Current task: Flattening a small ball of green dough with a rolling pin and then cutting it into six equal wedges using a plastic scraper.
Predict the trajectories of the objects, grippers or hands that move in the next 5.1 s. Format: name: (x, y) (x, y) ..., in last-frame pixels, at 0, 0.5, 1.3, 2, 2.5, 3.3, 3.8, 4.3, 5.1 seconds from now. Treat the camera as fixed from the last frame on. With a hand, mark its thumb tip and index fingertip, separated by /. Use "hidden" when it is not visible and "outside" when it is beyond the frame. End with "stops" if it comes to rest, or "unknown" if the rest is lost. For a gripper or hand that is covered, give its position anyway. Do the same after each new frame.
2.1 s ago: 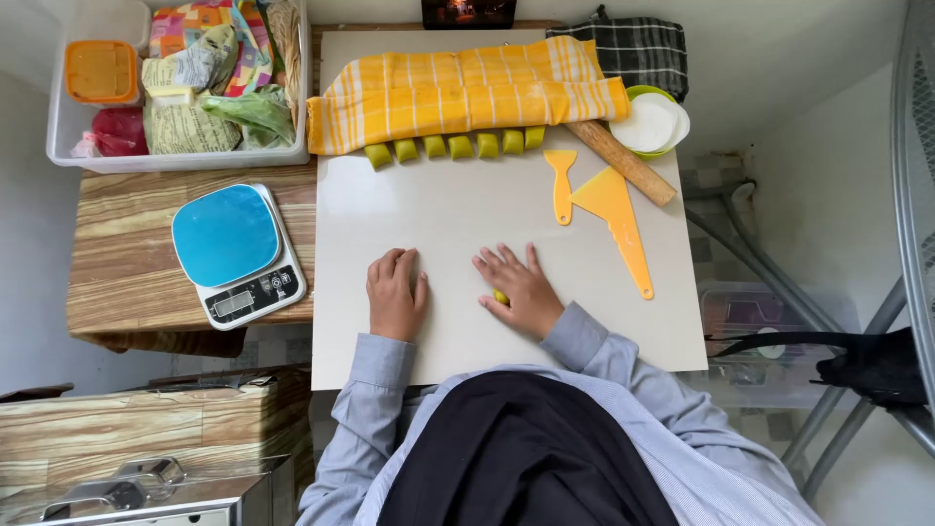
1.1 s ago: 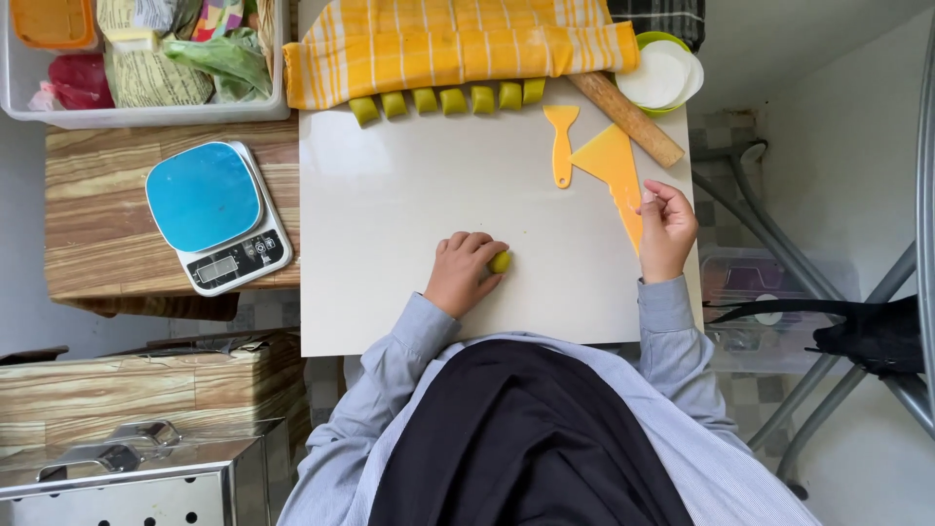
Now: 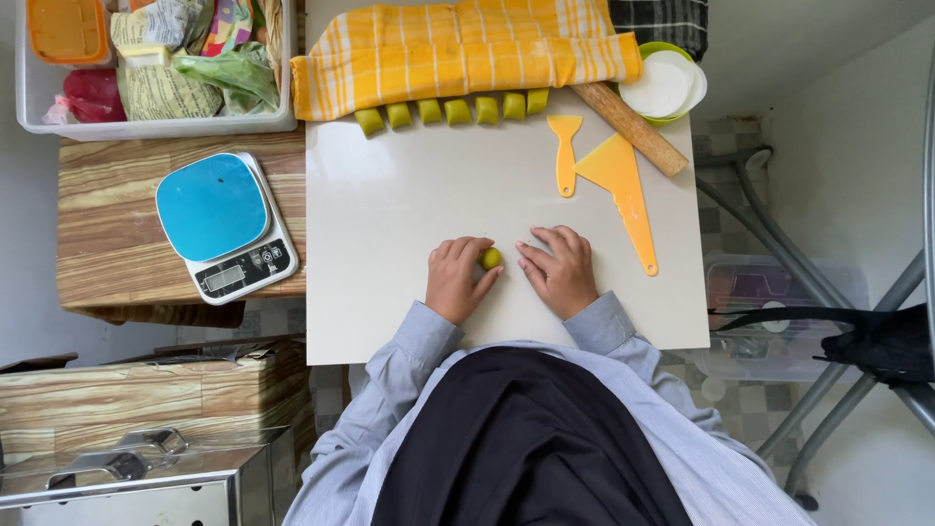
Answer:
wooden rolling pin: (625, 124) (625, 124) (625, 124) (625, 124) (625, 124) (625, 124) (623, 124) (661, 139) (526, 202)
left hand: (499, 268)/(490, 243) (494, 270)/(490, 241) (493, 267)/(485, 238) (486, 257)/(483, 234) (486, 257)/(482, 235) (488, 259)/(474, 236) (487, 259)/(478, 232) (493, 262)/(476, 227) (479, 269)/(477, 239)
right hand: (521, 260)/(518, 247) (523, 258)/(524, 235) (522, 258)/(524, 239) (522, 258)/(524, 239) (522, 258)/(524, 239) (608, 201)/(617, 178) (644, 164)/(664, 134) (688, 199)/(699, 180) (547, 266)/(553, 224)

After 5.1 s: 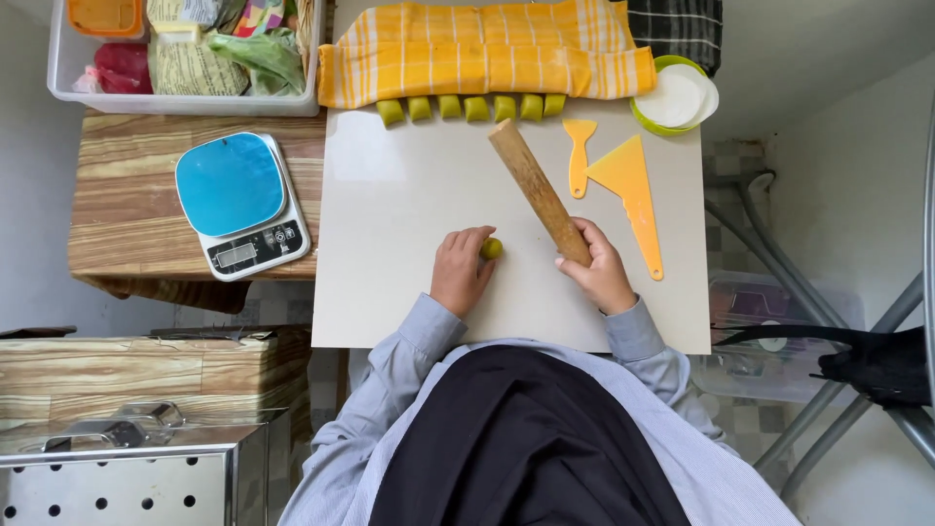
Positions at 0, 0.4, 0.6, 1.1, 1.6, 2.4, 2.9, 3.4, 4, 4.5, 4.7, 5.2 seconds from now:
small piece of green dough: (491, 248) (488, 247) (488, 245) hidden hidden (490, 232) (489, 232) (489, 239) (487, 245) (489, 241) (488, 227) (493, 244)
wooden rolling pin: (542, 196) (542, 204) (534, 210) (496, 245) (493, 243) (491, 235) (497, 242) (491, 224) (490, 234) (496, 245) (496, 221) (504, 244)
left hand: (490, 261)/(491, 232) (489, 257)/(486, 233) (491, 258)/(484, 229) (450, 204)/(436, 186) (456, 206)/(438, 183) (462, 202)/(438, 174) (463, 225)/(443, 189) (467, 193)/(426, 157) (459, 201)/(430, 169) (466, 222)/(438, 180) (466, 182)/(427, 136) (482, 234)/(451, 201)
right hand: (558, 261)/(566, 220) (557, 261)/(565, 229) (549, 254)/(560, 231) (521, 263)/(524, 232) (521, 224)/(532, 194) (529, 222)/(526, 195) (525, 241)/(533, 205) (526, 199)/(527, 153) (524, 218)/(521, 185) (521, 233)/(521, 200) (518, 193)/(524, 152) (513, 241)/(520, 207)

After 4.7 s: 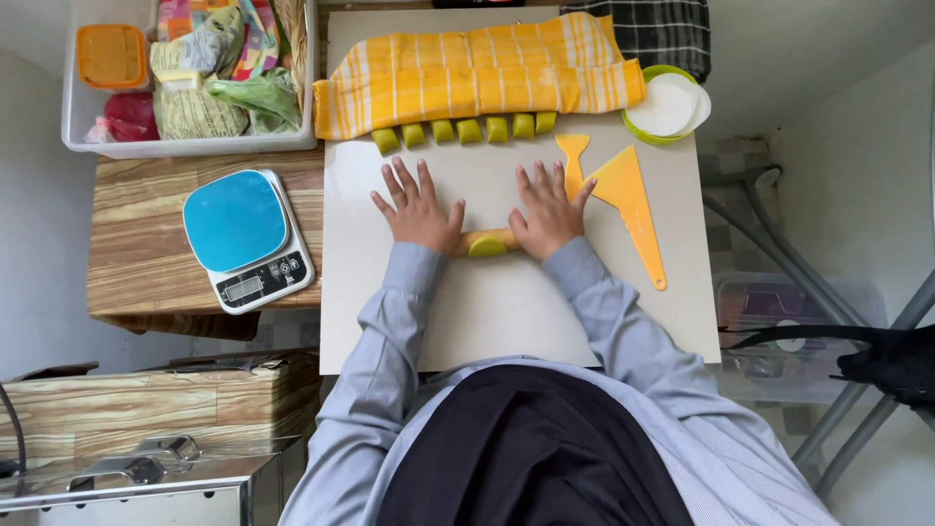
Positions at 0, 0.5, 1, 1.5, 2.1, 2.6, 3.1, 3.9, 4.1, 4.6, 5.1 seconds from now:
small piece of green dough: (486, 247) (492, 264) (507, 273) (496, 273) (494, 258) (494, 254) (494, 254) (492, 257) (492, 261) (500, 266) (492, 239)
wooden rolling pin: (492, 243) (501, 265) (515, 274) (524, 293) (538, 290) (521, 271) (516, 260) (497, 228) (497, 237) (521, 260) (499, 230)
left hand: (461, 206)/(420, 163) (479, 256)/(447, 225) (508, 286)/(507, 261) (486, 260)/(492, 265) (473, 262)/(481, 262) (438, 248)/(439, 235) (466, 257)/(453, 234) (449, 186)/(428, 163) (455, 205)/(437, 182) (483, 274)/(459, 238) (465, 202)/(438, 178)
right hand: (513, 213)/(517, 171) (510, 261)/(515, 227) (526, 283)/(532, 260) (537, 274)/(542, 280) (548, 256)/(580, 263) (546, 267)/(542, 251) (522, 266)/(532, 233) (512, 194)/(520, 160) (517, 214)/(524, 181) (530, 282)/(545, 240) (517, 208)/(520, 180)

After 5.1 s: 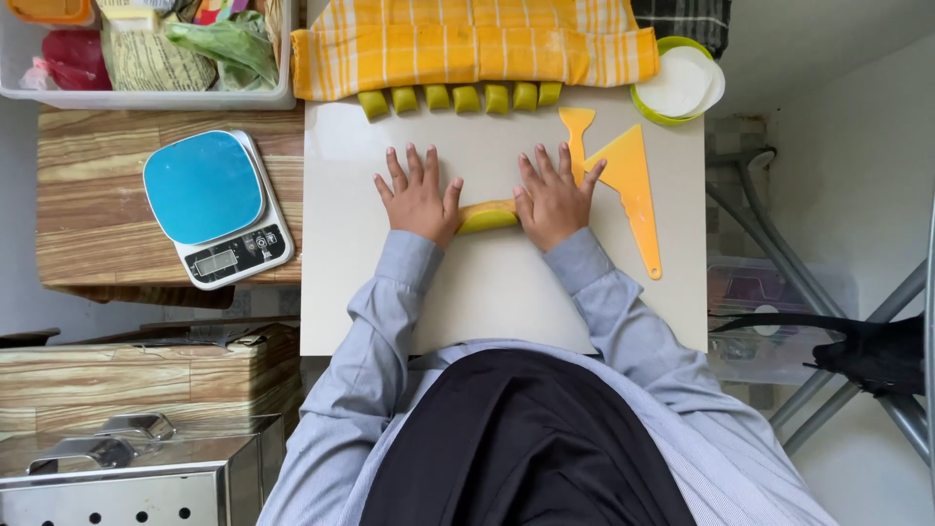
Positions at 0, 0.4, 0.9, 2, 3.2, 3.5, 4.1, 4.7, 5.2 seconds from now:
small piece of green dough: (486, 221) (492, 230) (498, 254) (520, 273) (485, 234) (484, 238) (484, 238) (483, 223) (485, 238)
wooden rolling pin: (495, 212) (504, 233) (520, 254) (536, 279) (584, 316) (543, 240) (493, 269) (498, 225) (504, 264)
left hand: (461, 180)/(432, 151) (470, 224)/(450, 199) (483, 287)/(464, 241) (517, 288)/(521, 261) (458, 239)/(452, 226) (418, 232)/(407, 202) (460, 225)/(451, 197) (478, 158)/(448, 134) (478, 245)/(470, 214)
right hand: (516, 189)/(520, 158) (525, 225)/(526, 186) (530, 267)/(535, 229) (532, 292)/(541, 258) (599, 265)/(610, 270) (555, 264)/(567, 232) (506, 310)/(522, 264) (517, 196)/(524, 164) (520, 273)/(521, 248)

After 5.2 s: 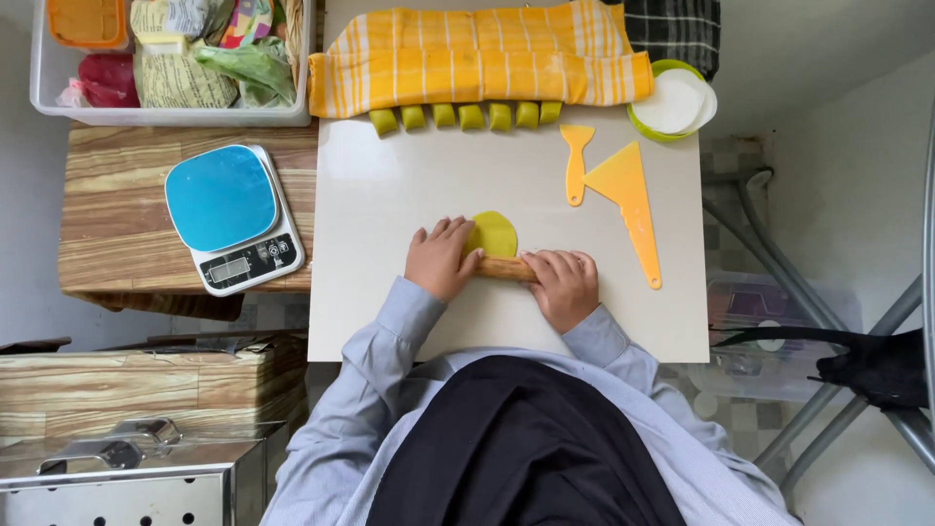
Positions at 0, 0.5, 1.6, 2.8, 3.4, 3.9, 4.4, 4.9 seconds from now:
wooden rolling pin: (507, 269) (557, 247) (673, 200) (620, 163) (635, 141) stops
small orange plastic scraper: (576, 162) (576, 162) (576, 162) (576, 162) (569, 163) (544, 186) (553, 220) (567, 217)
left hand: (481, 252)/(473, 223) (448, 241)/(440, 218) (520, 275)/(508, 227) (519, 273)/(503, 224) (499, 253)/(464, 208) (476, 259)/(444, 212) (484, 279)/(455, 229) (484, 278)/(455, 229)
right hand: (522, 280)/(523, 255) (580, 255)/(583, 242) (672, 238)/(693, 222) (636, 186)/(643, 160) (567, 196)/(557, 193) (524, 229)/(523, 220) (524, 240)/(522, 221) (561, 221)/(572, 212)

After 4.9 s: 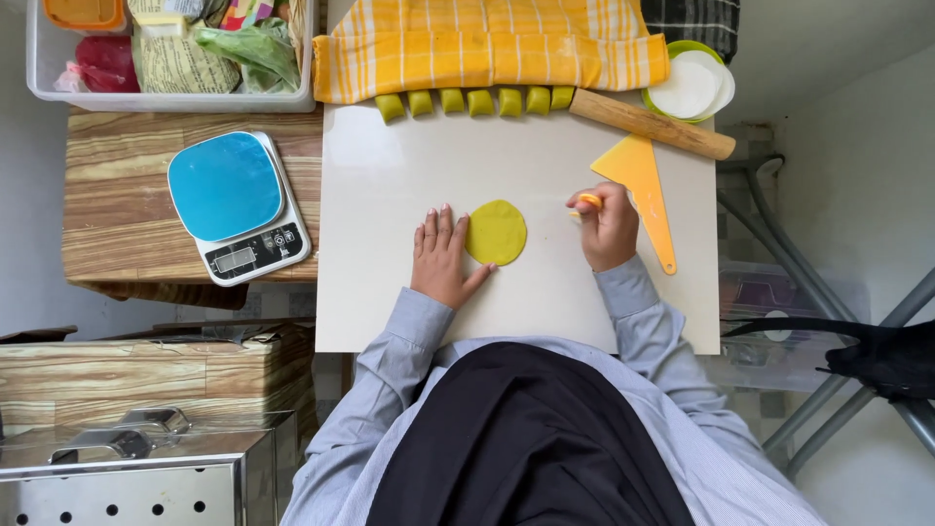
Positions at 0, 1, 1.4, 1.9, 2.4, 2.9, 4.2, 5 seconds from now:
small orange plastic scraper: (584, 205) (520, 236) (516, 243) (530, 257) (556, 274) (557, 276) (522, 221) (522, 220)
left hand: (496, 266)/(466, 217) (498, 265)/(464, 215) (500, 263)/(465, 214) (499, 264)/(466, 214) (507, 273)/(505, 270) (507, 274)/(506, 276) (487, 267)/(483, 247) (489, 266)/(483, 247)
right hand: (577, 208)/(588, 199) (515, 240)/(514, 230) (505, 245)/(506, 237) (520, 259)/(520, 252) (558, 274)/(547, 270) (562, 273)/(552, 269) (519, 219)/(524, 219) (516, 215)/(522, 219)

